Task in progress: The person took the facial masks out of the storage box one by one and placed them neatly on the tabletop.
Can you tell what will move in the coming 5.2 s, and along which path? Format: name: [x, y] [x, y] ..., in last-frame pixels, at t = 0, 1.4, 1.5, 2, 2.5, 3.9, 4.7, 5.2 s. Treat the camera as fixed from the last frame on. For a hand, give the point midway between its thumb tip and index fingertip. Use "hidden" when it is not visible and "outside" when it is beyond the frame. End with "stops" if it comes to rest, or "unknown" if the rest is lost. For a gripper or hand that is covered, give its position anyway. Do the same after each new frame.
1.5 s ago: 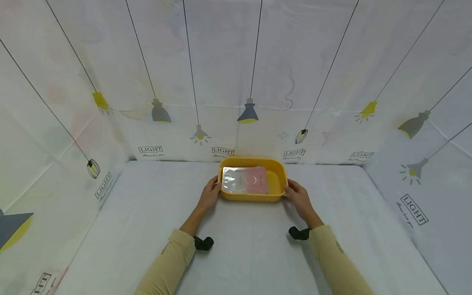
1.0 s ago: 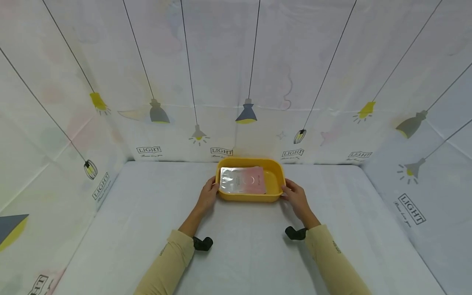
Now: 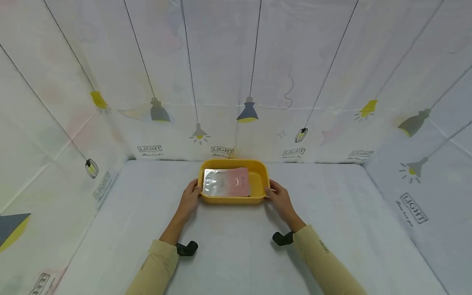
yellow plastic storage box: [234, 182] [198, 187] stops
pink and silver facial mask packet: [226, 183] [192, 187] stops
left hand: [207, 181] [170, 187] stops
right hand: [271, 183] [237, 189] [237, 189] [238, 189] [245, 185] [218, 187] [216, 185] [215, 183]

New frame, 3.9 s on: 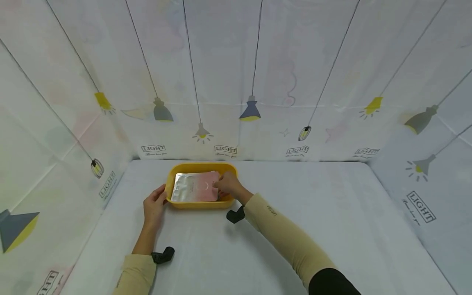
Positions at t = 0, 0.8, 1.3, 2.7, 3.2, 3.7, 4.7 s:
pink and silver facial mask packet: [195, 187] [195, 186] [194, 184] [220, 169] [240, 164] [260, 164] [264, 173]
right hand: [221, 186] [219, 184] [218, 182] [247, 166] [268, 162] [287, 164] [289, 172]

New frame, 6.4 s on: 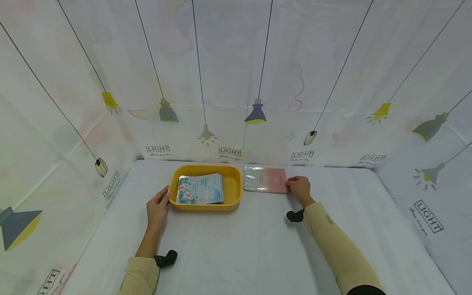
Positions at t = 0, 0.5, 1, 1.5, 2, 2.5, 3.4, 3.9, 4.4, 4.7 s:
right hand: [292, 181] [289, 177] [284, 176] [272, 171] [260, 169] [243, 170] [224, 187] [223, 189] [221, 187] [221, 185]

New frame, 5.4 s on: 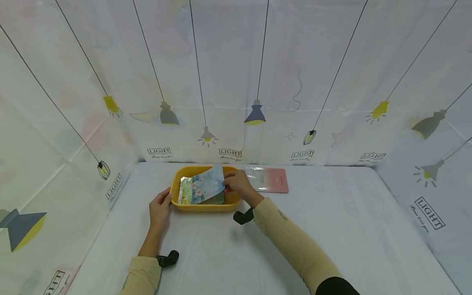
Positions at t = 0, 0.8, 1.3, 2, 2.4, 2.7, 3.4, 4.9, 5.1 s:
blue floral facial mask packet: [207, 184] [218, 180] [228, 172] [247, 166] [259, 167] [269, 168] [290, 172] [309, 179] [309, 180]
right hand: [228, 180] [239, 174] [250, 167] [269, 162] [283, 163] [292, 164] [312, 168] [333, 181] [333, 182]

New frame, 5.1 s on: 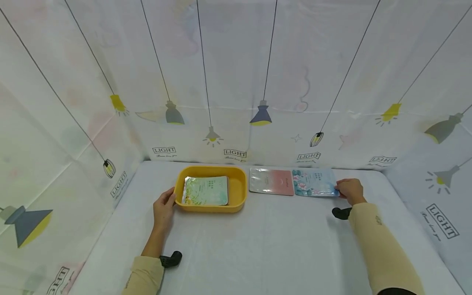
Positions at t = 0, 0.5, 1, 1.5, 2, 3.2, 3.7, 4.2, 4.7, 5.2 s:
right hand: [340, 185] [342, 188] [343, 187] [341, 181] [329, 177] [301, 165] [284, 166] [264, 167] [247, 172] [233, 179]

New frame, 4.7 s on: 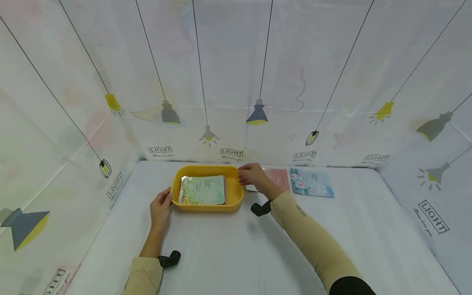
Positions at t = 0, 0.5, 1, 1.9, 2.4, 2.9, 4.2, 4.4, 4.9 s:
green floral facial mask packet: [202, 190] [202, 190] [202, 191] [200, 191] [199, 190] [199, 190] [210, 184] [214, 183] [227, 182]
right hand: [244, 171] [230, 178] [224, 187] [225, 187] [223, 186] [223, 187] [232, 178] [235, 176] [248, 175]

